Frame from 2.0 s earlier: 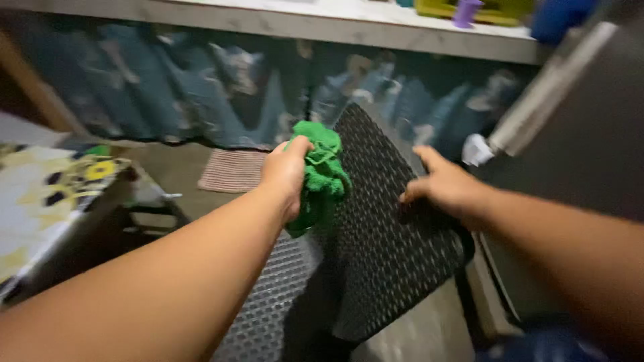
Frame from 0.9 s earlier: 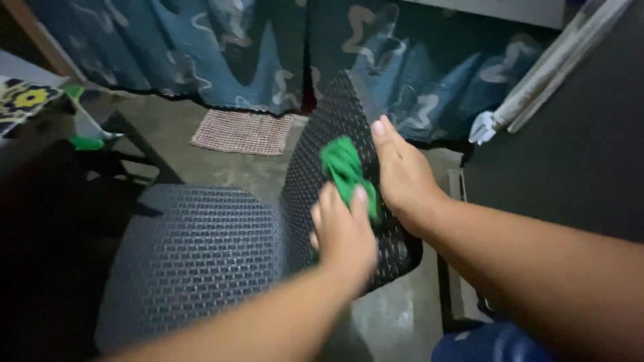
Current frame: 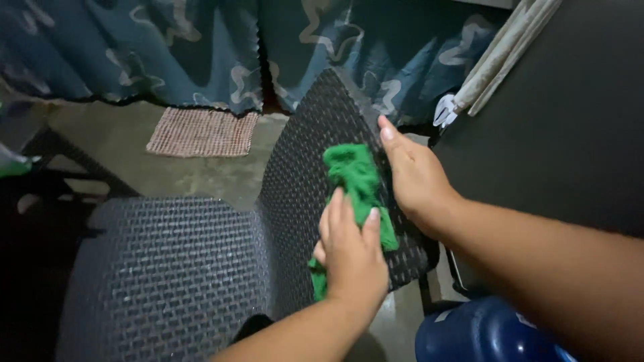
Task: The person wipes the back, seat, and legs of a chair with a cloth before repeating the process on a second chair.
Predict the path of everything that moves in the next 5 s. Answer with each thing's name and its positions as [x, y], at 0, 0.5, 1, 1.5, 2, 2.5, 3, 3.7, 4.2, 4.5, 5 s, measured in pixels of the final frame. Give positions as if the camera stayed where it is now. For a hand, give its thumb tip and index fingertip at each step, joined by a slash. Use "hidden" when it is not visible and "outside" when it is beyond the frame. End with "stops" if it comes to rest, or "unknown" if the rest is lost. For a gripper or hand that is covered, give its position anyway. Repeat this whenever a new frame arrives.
green cloth: [354, 191] [289, 174] [327, 114] [281, 262] [336, 151] [295, 226] [302, 123] [288, 186] [391, 97] [341, 133] [319, 98]
left hand: [368, 207]/[338, 185] [293, 149]/[304, 161] [336, 125]/[314, 124] [285, 230]/[283, 243] [355, 166]/[326, 166] [303, 198]/[294, 207] [311, 135]/[295, 140] [275, 140]/[293, 152] [307, 78]/[331, 92] [321, 134]/[300, 106] [327, 131]/[302, 106]
right hand: [387, 129]/[374, 120] [385, 135]/[375, 125] [387, 126]/[368, 124] [391, 123]/[371, 120] [387, 123]/[365, 123] [400, 124]/[377, 122] [403, 129]/[379, 129] [339, 147]/[339, 136] [383, 76]/[388, 17] [341, 133]/[332, 109] [318, 84]/[298, 66]

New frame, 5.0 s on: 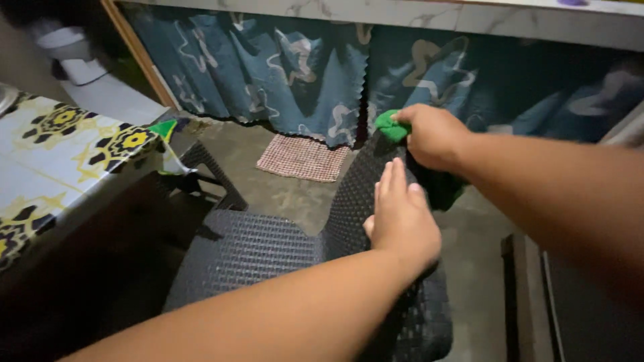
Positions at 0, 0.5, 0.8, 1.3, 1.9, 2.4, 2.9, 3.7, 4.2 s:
green cloth: [415, 151] [451, 272] [425, 180] [460, 216] [267, 224] [228, 264] [256, 266] [244, 348] [267, 316]
left hand: [418, 188]/[397, 160] [385, 174]/[397, 163] [385, 172]/[400, 164] [390, 168]/[387, 184] [262, 186]/[267, 181] [236, 230]/[240, 229] [262, 228]/[268, 224] [255, 339]/[268, 331] outside/[303, 324]
right hand: [415, 139]/[399, 120] [452, 266]/[441, 237] [429, 164]/[410, 144] [419, 158]/[415, 162] [288, 206]/[281, 165] [310, 300]/[328, 268] [344, 309]/[355, 272] [281, 345]/[295, 309] [298, 299]/[306, 274]

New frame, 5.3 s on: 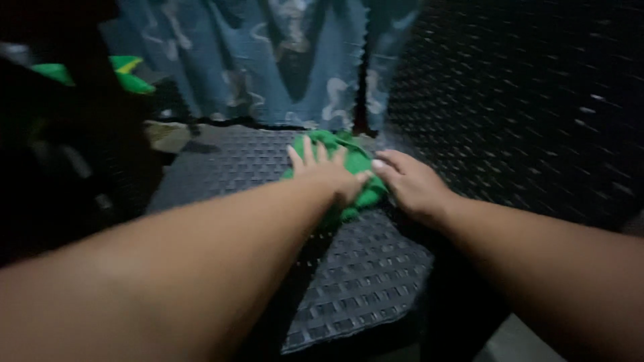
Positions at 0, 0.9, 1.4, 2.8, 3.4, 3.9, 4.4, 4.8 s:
green cloth: [337, 171] [242, 176] [326, 155] [248, 164] [256, 201] [236, 217] stops
left hand: [369, 174]/[344, 145] [268, 159]/[232, 139] [362, 167]/[370, 151] [279, 163]/[270, 138] [289, 186]/[307, 172] [287, 223]/[300, 232] [294, 225]/[299, 233] [285, 197]/[283, 185]
right hand: [378, 163]/[379, 156] [360, 159]/[373, 146] [375, 148]/[389, 134] [373, 150]/[378, 145] [369, 168]/[375, 160] [365, 169]/[370, 166] stops

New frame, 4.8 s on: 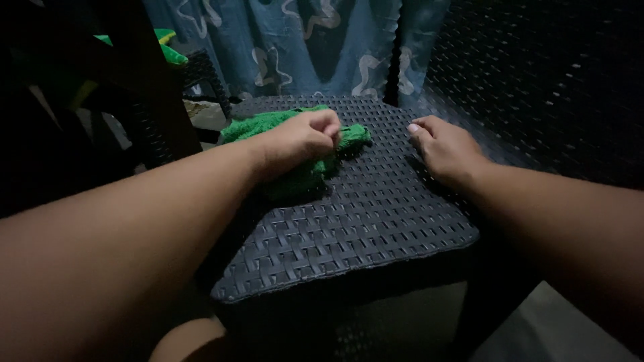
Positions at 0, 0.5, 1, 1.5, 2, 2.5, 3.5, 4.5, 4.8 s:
green cloth: [294, 151] [294, 151] [294, 151] [350, 170] [225, 132] [269, 138] [421, 142] [373, 170] [320, 190]
left hand: [329, 151]/[328, 137] [335, 120]/[337, 122] [221, 113]/[199, 90] [432, 203]/[422, 157] [204, 143]/[205, 143] [316, 153]/[317, 155] [306, 149]/[319, 126] [302, 157]/[306, 137] [294, 131]/[311, 132]
right hand: [412, 127]/[415, 126] [410, 126]/[415, 125] [410, 127]/[415, 125] [416, 120]/[415, 125] [422, 120]/[424, 121] [418, 118]/[421, 118] [431, 144]/[430, 136] [391, 171]/[393, 167] [321, 172]/[308, 157]

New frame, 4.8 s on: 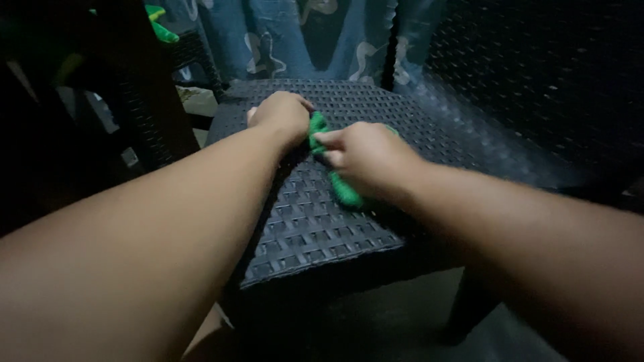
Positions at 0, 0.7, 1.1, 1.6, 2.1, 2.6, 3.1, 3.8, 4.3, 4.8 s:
green cloth: [340, 166] [359, 152] [432, 131] [333, 150] [417, 126] [358, 148] [384, 140] [406, 130] [396, 142] [338, 150]
left hand: [300, 113]/[316, 114] [312, 124]/[317, 116] [299, 121]/[318, 116] [307, 123]/[306, 119] [302, 129]/[316, 117] [303, 123]/[318, 114] [306, 127]/[315, 113] [302, 133]/[313, 115] [301, 120]/[317, 116] [309, 121]/[320, 118]
right hand: [331, 153]/[317, 138] [336, 159]/[331, 144] [439, 133]/[435, 127] [329, 146]/[313, 130] [414, 135]/[417, 128] [366, 149]/[359, 144] [370, 153]/[375, 154] [403, 138]/[409, 141] [401, 142]/[393, 131] [349, 157]/[336, 146]

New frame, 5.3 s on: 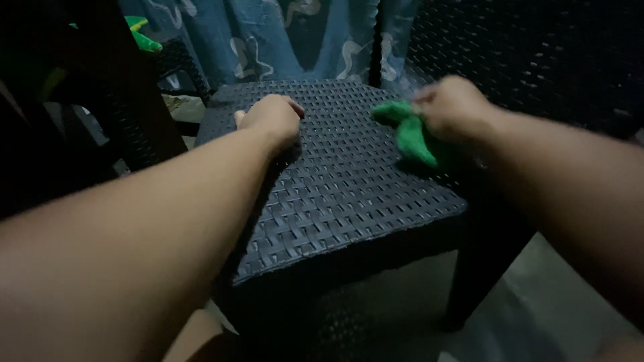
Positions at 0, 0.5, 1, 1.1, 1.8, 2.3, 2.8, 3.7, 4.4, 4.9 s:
green cloth: [415, 136] [367, 121] [314, 84] [366, 99] [223, 101] [319, 178] [260, 109] [333, 117] [369, 144] [328, 95]
left hand: [285, 120]/[304, 120] [429, 163]/[425, 157] [364, 101]/[344, 87] [407, 120]/[398, 112] [271, 124]/[258, 112] [363, 217]/[357, 212] [296, 124]/[291, 115] [349, 136]/[339, 137] [396, 175]/[391, 174] [340, 110]/[338, 106]
right hand: [417, 107]/[411, 106] [438, 91]/[437, 96] [434, 89]/[435, 92] [437, 81]/[440, 80] [396, 132]/[421, 128] [385, 128]/[414, 114] [387, 128]/[410, 111] [405, 98]/[407, 129] [402, 96]/[408, 137] [400, 97]/[412, 119]

